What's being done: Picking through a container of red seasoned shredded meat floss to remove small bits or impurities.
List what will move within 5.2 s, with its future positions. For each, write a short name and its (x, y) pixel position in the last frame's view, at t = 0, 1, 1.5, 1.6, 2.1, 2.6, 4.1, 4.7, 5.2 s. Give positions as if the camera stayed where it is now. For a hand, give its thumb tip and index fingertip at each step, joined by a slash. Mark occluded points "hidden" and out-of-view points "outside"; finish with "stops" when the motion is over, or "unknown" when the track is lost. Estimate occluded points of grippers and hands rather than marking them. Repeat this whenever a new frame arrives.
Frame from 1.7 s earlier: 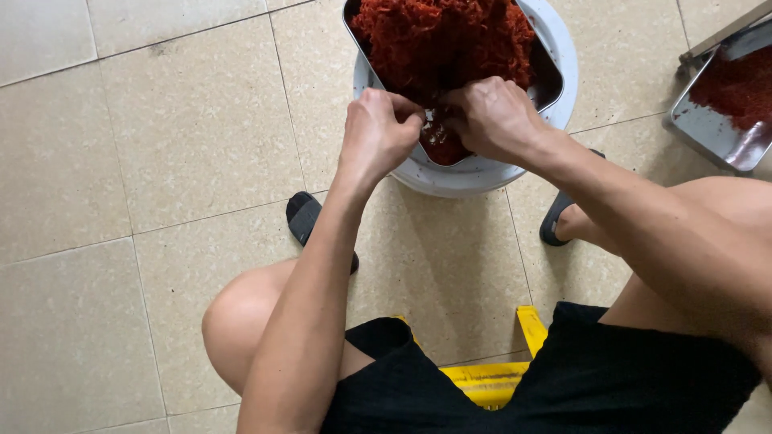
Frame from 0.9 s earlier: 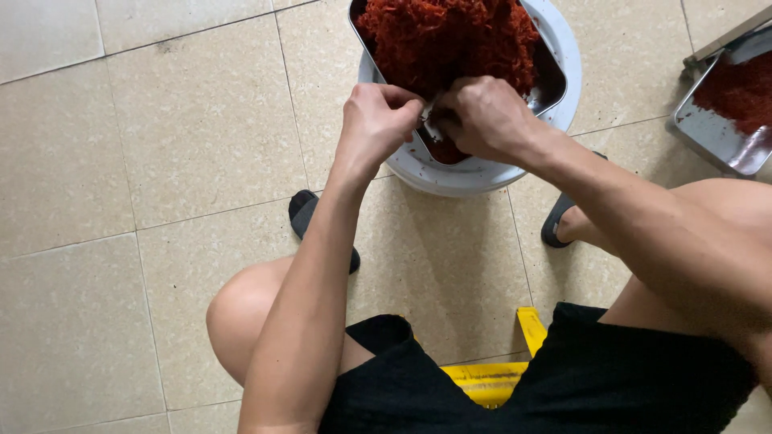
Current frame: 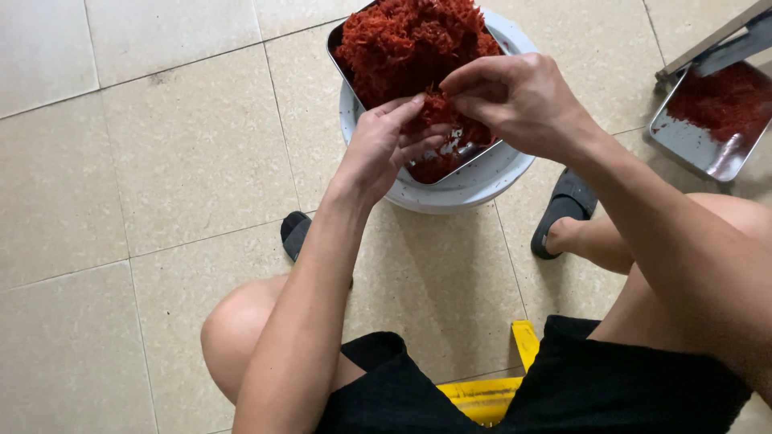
clump of red meat floss: (434, 111) (425, 100) (427, 101) (424, 100) (424, 100) (421, 99) (423, 100) (429, 113) (432, 114)
left hand: (417, 96)/(431, 95) (428, 110)/(427, 93) (423, 110)/(423, 91) (421, 110)/(422, 92) (427, 108)/(425, 89) (422, 106)/(418, 87) (430, 112)/(427, 90) (420, 102)/(434, 104) (420, 104)/(437, 102)
right hand: (461, 101)/(448, 85) (454, 106)/(443, 86) (453, 99)/(454, 91) (460, 90)/(462, 83) (452, 93)/(456, 88) (458, 95)/(451, 86) (465, 78)/(462, 77) (447, 105)/(438, 90) (453, 102)/(447, 90)

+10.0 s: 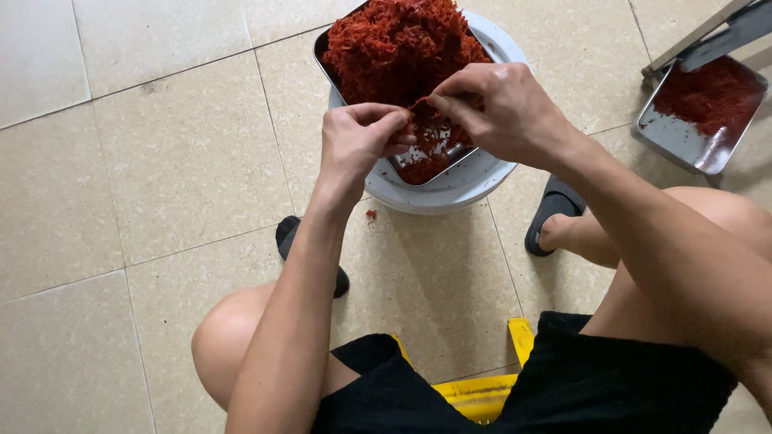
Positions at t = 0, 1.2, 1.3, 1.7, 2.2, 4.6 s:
clump of red meat floss: (414, 116) (375, 136) (369, 131) (322, 115) hidden hidden
left hand: (401, 112)/(407, 112) (374, 113)/(382, 118) (369, 108)/(379, 111) (304, 96)/(319, 94) (295, 97)/(304, 98) outside
right hand: (440, 104)/(436, 94) (414, 150)/(403, 137) (419, 161)/(394, 143) (333, 254)/(334, 240) (323, 231)/(331, 217) outside

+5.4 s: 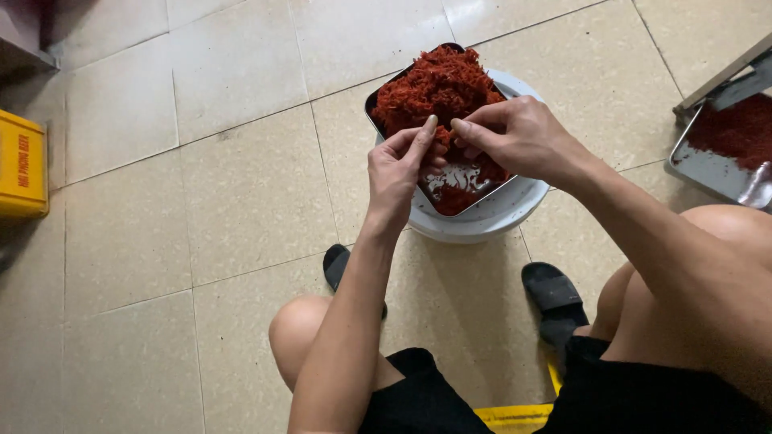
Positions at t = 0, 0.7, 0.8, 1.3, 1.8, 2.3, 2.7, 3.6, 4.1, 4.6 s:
clump of red meat floss: (442, 136) (441, 133) (447, 127) (448, 128) (424, 123) (451, 122) (450, 127) (449, 137) (445, 136) (440, 127)
left hand: (430, 124)/(440, 132) (427, 124)/(440, 131) (438, 131)/(446, 128) (441, 136)/(446, 126) (420, 128)/(425, 118) (443, 134)/(448, 124) (442, 136)/(445, 126) (434, 137)/(446, 132) (432, 134)/(443, 132) (435, 130)/(445, 127)
right hand: (461, 134)/(461, 129) (464, 131)/(462, 124) (464, 131)/(461, 124) (464, 135)/(460, 130) (482, 104)/(482, 98) (466, 128)/(465, 121) (467, 135)/(466, 127) (462, 128)/(457, 118) (467, 119)/(468, 114) (456, 137)/(457, 126)

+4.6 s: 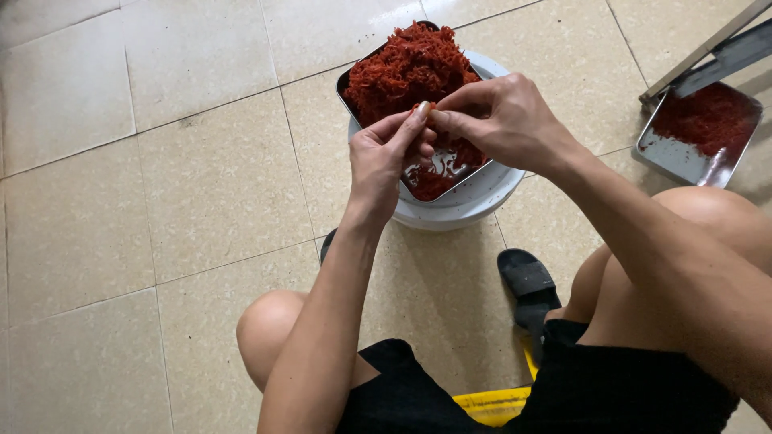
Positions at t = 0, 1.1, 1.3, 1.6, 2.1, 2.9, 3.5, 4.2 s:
right hand: (441, 121)/(441, 110) (453, 97)/(447, 98) (456, 100)/(452, 95) (442, 114)/(440, 102) (451, 100)/(448, 94) (449, 96)/(455, 103) (443, 117)/(440, 107) (461, 96)/(458, 86)

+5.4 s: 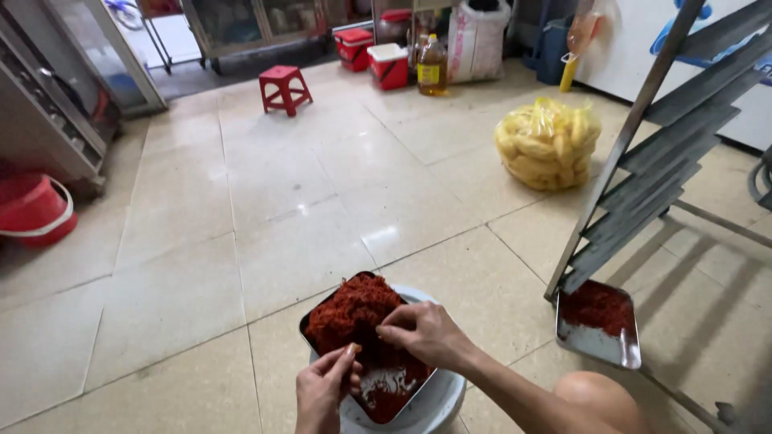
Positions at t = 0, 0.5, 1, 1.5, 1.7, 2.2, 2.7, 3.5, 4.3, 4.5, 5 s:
clump of red meat floss: (357, 351) (377, 350) (367, 348) (357, 345) (362, 343) (358, 340) (368, 343) (368, 343) (375, 328) (374, 327) (362, 325)
left hand: (351, 348)/(357, 348) (373, 349)/(373, 356) (378, 346)/(380, 345) (338, 318)/(365, 325) (355, 325)/(372, 323) (351, 336)/(363, 319) (365, 335)/(369, 316) (360, 340)/(366, 313) (366, 330)/(372, 323) (367, 330)/(374, 324) (355, 326)/(361, 319)

